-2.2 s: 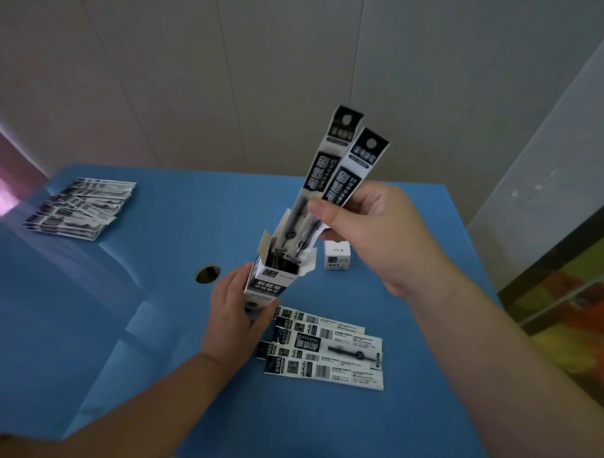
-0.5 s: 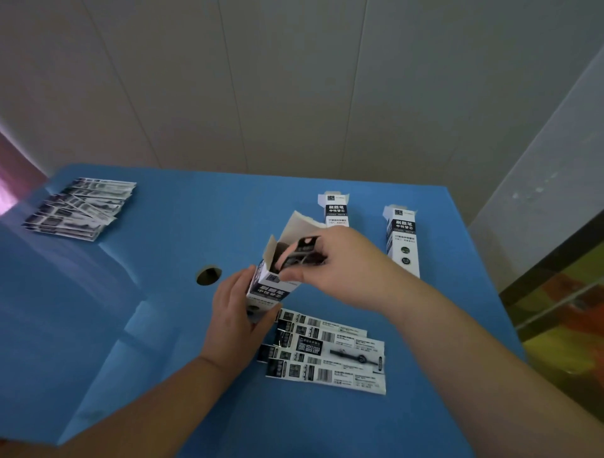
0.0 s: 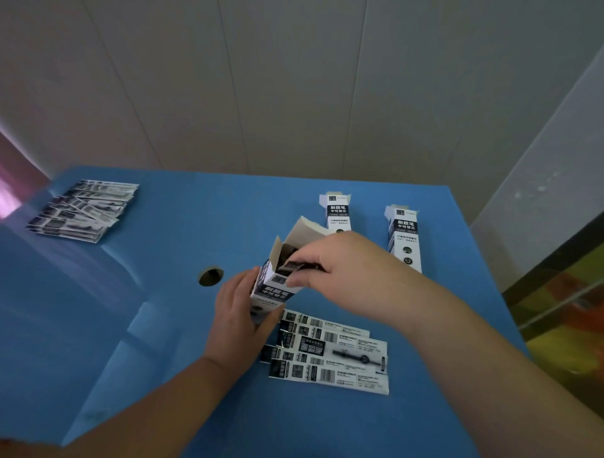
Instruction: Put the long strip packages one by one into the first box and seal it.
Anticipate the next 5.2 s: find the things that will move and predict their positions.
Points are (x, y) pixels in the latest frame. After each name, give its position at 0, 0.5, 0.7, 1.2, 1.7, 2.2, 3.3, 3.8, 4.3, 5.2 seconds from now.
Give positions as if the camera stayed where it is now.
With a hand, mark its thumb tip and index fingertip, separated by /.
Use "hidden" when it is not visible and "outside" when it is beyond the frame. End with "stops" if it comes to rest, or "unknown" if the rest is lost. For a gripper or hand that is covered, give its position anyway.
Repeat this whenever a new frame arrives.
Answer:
white and black refill box: (272, 286) (270, 285) (270, 287) (268, 274) (265, 275) (266, 277) (275, 285) stops
bunch of long strip packages: (332, 348) (332, 348) (332, 348) (315, 341) (329, 316) (347, 293) (322, 195) (326, 200) (301, 244) (290, 255)
right hand: (287, 274)/(283, 278) (279, 275)/(301, 299) (275, 285)/(301, 305) (316, 348)/(330, 317) (342, 321)/(344, 323) (335, 294)/(336, 293) (302, 200)/(301, 193) (305, 203)/(307, 196) (288, 246)/(292, 238) (276, 281)/(293, 295)

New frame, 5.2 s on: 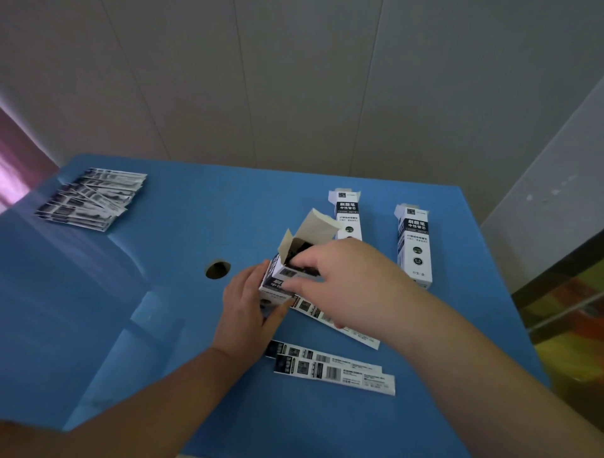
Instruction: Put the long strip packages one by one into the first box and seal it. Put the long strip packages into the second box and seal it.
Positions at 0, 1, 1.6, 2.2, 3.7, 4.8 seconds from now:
white and black refill box: (280, 278) (276, 268) (229, 248) (203, 250) (275, 209) (298, 171)
left hand: (284, 301)/(269, 262) (287, 295)/(265, 262) (237, 241)/(243, 218) (218, 238)/(227, 218) (292, 235)/(276, 211) (336, 235)/(308, 233)
right hand: (287, 277)/(304, 291) (275, 283)/(301, 245) (259, 248)/(257, 225) (248, 237)/(258, 239) (374, 277)/(377, 253) (433, 297)/(434, 272)

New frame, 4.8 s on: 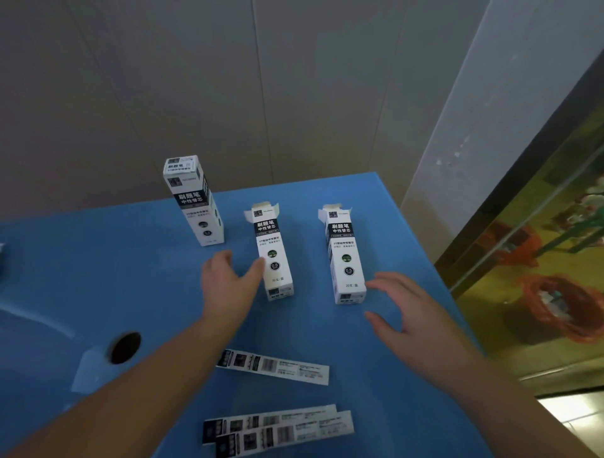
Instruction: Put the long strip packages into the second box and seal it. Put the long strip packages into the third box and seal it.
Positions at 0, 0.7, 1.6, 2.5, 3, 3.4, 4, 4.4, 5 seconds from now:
white and black refill box: (271, 252) (262, 254) (141, 371) (178, 355) (180, 363) (173, 359) (217, 323) (270, 272) (264, 291)
bunch of long strip packages: (280, 432) (280, 432) (280, 356) (187, 335) (133, 317) (112, 372) hidden hidden hidden
left hand: (260, 262)/(231, 265) (284, 271)/(255, 245) (183, 386)/(130, 361) (196, 384)/(164, 340) (190, 387)/(169, 340) (187, 386)/(158, 339) (240, 348)/(207, 310) (287, 306)/(255, 260) (222, 343)/(193, 297)
right hand: (368, 314)/(364, 284) (374, 309)/(365, 286) (287, 372)/(298, 381) (166, 362)/(162, 338) (120, 358)/(91, 353) (124, 374)/(131, 326) (289, 354)/(293, 320) (329, 375)/(335, 327) (278, 386)/(282, 336)

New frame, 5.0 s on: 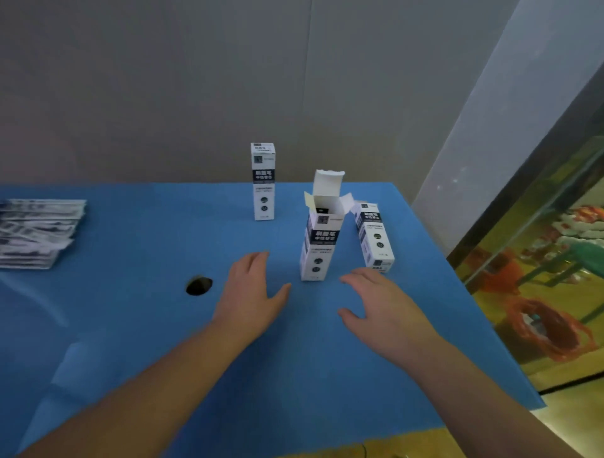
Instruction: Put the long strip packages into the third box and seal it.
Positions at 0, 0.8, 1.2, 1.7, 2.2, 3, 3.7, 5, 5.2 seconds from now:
stack of long strip packages: (31, 247) (31, 247) (31, 247) (28, 252) (31, 241) (14, 248) outside (334, 307) (346, 310)
left hand: (286, 282)/(261, 248) (129, 322)/(105, 284) outside outside/(29, 219) (10, 250)/(28, 241) (20, 259)/(23, 249) (9, 260)/(13, 257) (328, 328)/(321, 302) (328, 340)/(327, 283)
right hand: (339, 304)/(339, 273) (220, 300)/(220, 270) (114, 275)/(124, 249) (80, 265)/(97, 242) (85, 270)/(102, 250) (96, 275)/(114, 255) (104, 282)/(119, 260) (395, 305)/(394, 285) (400, 301)/(400, 282)

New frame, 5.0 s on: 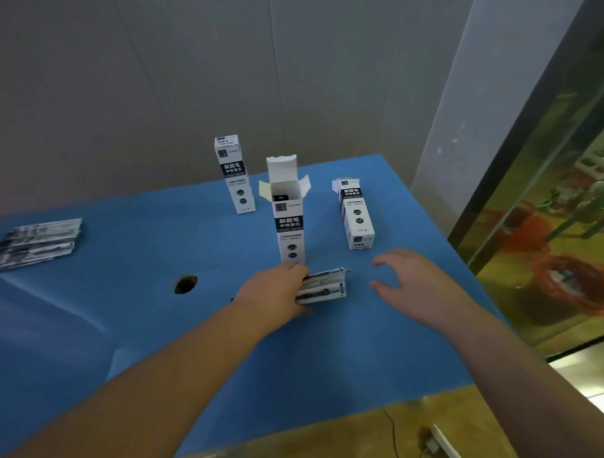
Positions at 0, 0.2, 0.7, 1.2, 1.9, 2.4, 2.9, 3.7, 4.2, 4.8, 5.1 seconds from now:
white and black refill box: (289, 222) (289, 222) (285, 221) (238, 227) (223, 294) (234, 292) (240, 292) (246, 294) stops
stack of long strip packages: (300, 289) (312, 290) (299, 293) stops
bunch of long strip packages: hidden hidden (308, 321) (298, 320) (298, 307) (320, 252) (332, 247) (325, 199) (306, 196) (294, 193) (287, 187)
left hand: (310, 310)/(303, 285) (311, 322)/(308, 266) (319, 228)/(267, 195) (259, 236)/(232, 207) (246, 297)/(217, 282) (252, 301)/(225, 281) (255, 305)/(228, 282) (258, 307)/(231, 286) stops
right hand: (371, 280)/(372, 260) (377, 275)/(378, 256) (363, 295)/(358, 269) (308, 320)/(298, 299) (317, 311)/(307, 307) (321, 263)/(326, 264) (321, 260)/(323, 264) (302, 207)/(298, 206) (278, 209)/(270, 204) (273, 210)/(269, 208) (269, 204)/(278, 211)

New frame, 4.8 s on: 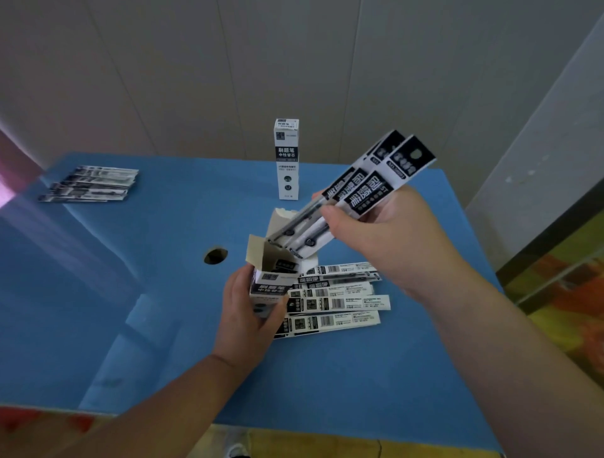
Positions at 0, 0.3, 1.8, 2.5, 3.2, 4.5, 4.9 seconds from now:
bunch of long strip packages: (352, 195) (345, 187) (292, 251) (283, 246) (285, 243) hidden hidden
bunch of long strip packages: hidden hidden hidden (329, 287) (340, 266) (293, 206) (264, 232)
right hand: (324, 207)/(318, 204) (322, 200)/(327, 208) (277, 244)/(275, 237) (325, 308)/(326, 294) (331, 279)/(346, 290) (265, 217)/(281, 241) (224, 246)/(262, 219)

